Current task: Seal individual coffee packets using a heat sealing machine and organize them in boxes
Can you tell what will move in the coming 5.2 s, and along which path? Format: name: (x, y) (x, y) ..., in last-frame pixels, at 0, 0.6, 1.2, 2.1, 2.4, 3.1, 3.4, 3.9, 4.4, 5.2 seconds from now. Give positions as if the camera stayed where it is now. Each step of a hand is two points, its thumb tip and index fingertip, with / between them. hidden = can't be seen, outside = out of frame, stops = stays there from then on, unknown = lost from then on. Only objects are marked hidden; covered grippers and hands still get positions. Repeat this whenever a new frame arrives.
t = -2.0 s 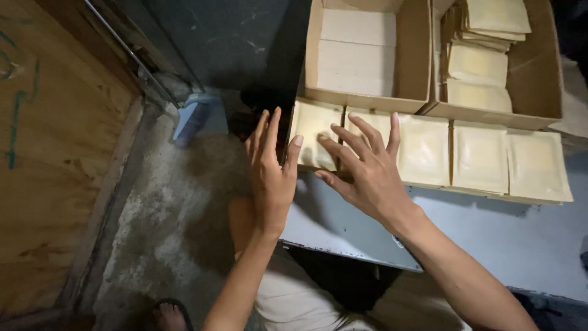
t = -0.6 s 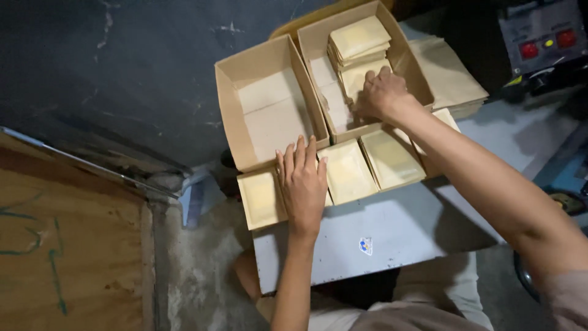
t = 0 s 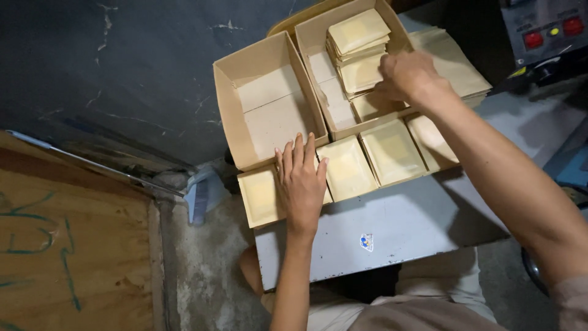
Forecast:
tan paper coffee packet: (377, 105) (368, 65) (353, 144) (368, 141) (344, 145) (354, 131) (348, 133) (389, 123) (475, 117) outside
left hand: (325, 159)/(311, 135) (324, 141)/(312, 125) (328, 125)/(333, 128) (361, 148)/(350, 144) (326, 137)/(319, 134) (342, 143)/(332, 143) (334, 141)/(327, 143) (373, 128)/(366, 129) (460, 118)/(450, 120) (584, 117)/(576, 116)
right hand: (377, 87)/(393, 78) (376, 68)/(385, 38) (357, 132)/(353, 113) (380, 108)/(378, 114) (366, 133)/(369, 121) (388, 99)/(390, 118) (372, 140)/(377, 154) (492, 163)/(483, 177) outside outside

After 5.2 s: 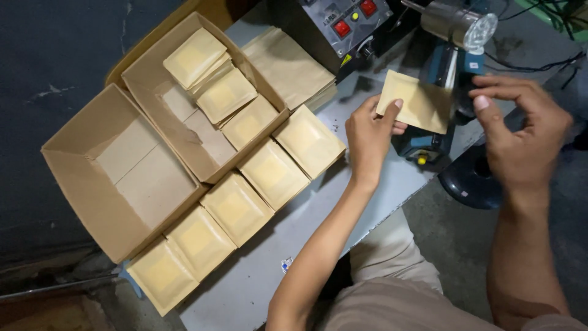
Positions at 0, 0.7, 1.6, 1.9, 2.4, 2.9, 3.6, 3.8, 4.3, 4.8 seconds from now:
tan paper coffee packet: (415, 101) (414, 87) (406, 88) (407, 88) (411, 89) (416, 85) (414, 91) (419, 94) (403, 75) (417, 96)
blue heat sealer press arm with black handle: (471, 74) (462, 83) (451, 85) (450, 85) (455, 86) (456, 85) (460, 87) (470, 77) (483, 67) (482, 68)
left hand: (398, 101)/(396, 97) (398, 87)/(396, 83) (378, 96)/(378, 75) (378, 104)/(378, 72) (389, 109)/(381, 73) (388, 105)/(386, 76) (386, 111)/(389, 96) (397, 112)/(403, 101) (389, 91)/(385, 76) (394, 77)/(386, 64)
right hand: (478, 92)/(476, 90) (457, 122)/(457, 123) (447, 125)/(449, 128) (473, 134)/(448, 126) (469, 133)/(451, 126) (469, 132)/(450, 125) (473, 131)/(456, 126) (488, 124)/(467, 117) (490, 107)/(486, 101) (488, 111)/(483, 105)

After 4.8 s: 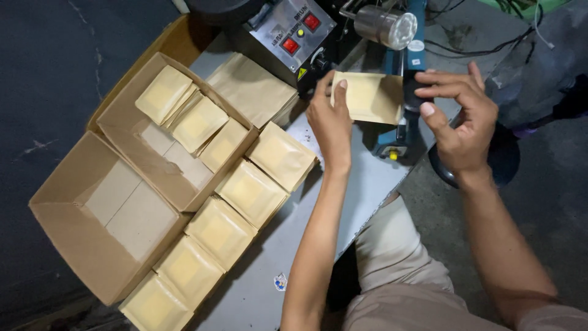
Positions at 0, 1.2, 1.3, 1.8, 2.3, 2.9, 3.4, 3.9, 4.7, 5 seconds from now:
tan paper coffee packet: (367, 97) (365, 89) (364, 89) (363, 89) (364, 89) (364, 89) (363, 89) (359, 91) (359, 93) (331, 96)
blue heat sealer press arm with black handle: (415, 63) (405, 81) (405, 81) (402, 83) (403, 82) (403, 82) (402, 82) (399, 85) (400, 83) (412, 70)
left hand: (341, 83)/(334, 73) (333, 92)/(331, 73) (331, 94)/(332, 75) (328, 94)/(332, 76) (330, 95)/(333, 76) (331, 95)/(334, 75) (344, 93)/(332, 75) (351, 98)/(332, 77) (355, 99)/(335, 77) (323, 113)/(299, 96)
right hand: (424, 103)/(421, 98) (407, 125)/(406, 123) (409, 124)/(406, 121) (410, 125)/(406, 123) (410, 125)/(407, 122) (410, 125)/(406, 123) (410, 125)/(406, 123) (408, 127)/(404, 124) (409, 122)/(405, 115) (438, 119)/(438, 112)

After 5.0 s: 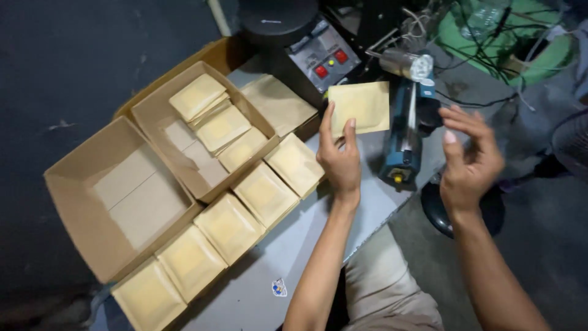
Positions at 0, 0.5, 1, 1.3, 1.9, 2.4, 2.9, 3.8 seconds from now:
tan paper coffee packet: (359, 109) (209, 189) (164, 214) (175, 217) (195, 221) (198, 222) (188, 226) (184, 226)
left hand: (351, 122)/(333, 106) (211, 204)/(157, 213) (132, 224)/(82, 215) (151, 223)/(116, 221) (175, 223)/(141, 223) (178, 223)/(142, 220) (171, 230)/(142, 237) (172, 232)/(134, 244)
right hand: (448, 132)/(449, 126) (263, 179)/(267, 141) (194, 184)/(197, 189) (216, 196)/(207, 191) (226, 185)/(228, 188) (225, 182)/(223, 185) (225, 198)/(223, 196) (206, 214)/(219, 223)

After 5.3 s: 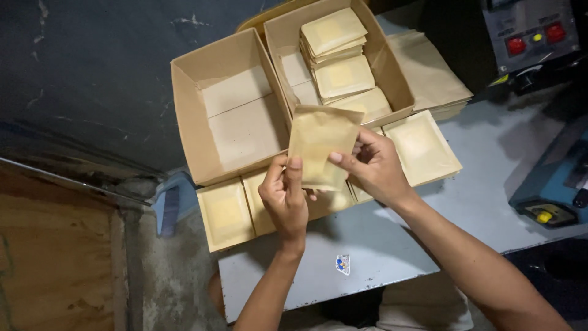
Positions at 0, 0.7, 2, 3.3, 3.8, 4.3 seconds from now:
tan paper coffee packet: (323, 147) (312, 165) (321, 183) (318, 189) (328, 196) (319, 182)
left hand: (296, 160)/(305, 167) (287, 159)/(294, 183) (277, 167)/(305, 149) (318, 168)/(299, 150) (337, 181)/(318, 151) (300, 154)/(293, 147)
right hand: (328, 155)/(337, 152) (324, 157)/(332, 166) (335, 166)/(344, 164) (333, 156)/(331, 172) (340, 151)/(348, 177) (338, 145)/(324, 171)

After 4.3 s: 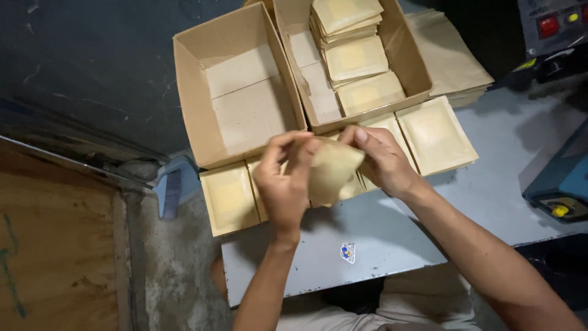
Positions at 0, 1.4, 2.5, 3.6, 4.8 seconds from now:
tan paper coffee packet: (331, 170) (328, 149) (421, 80) (434, 141) (438, 152)
left hand: (312, 140)/(305, 132) (321, 141)/(318, 160) (295, 141)/(294, 130) (384, 190)/(380, 162) (358, 164)/(344, 134)
right hand: (352, 130)/(336, 158) (335, 141)/(341, 138) (453, 71)/(459, 58) (460, 139)/(460, 131) (371, 105)/(364, 95)

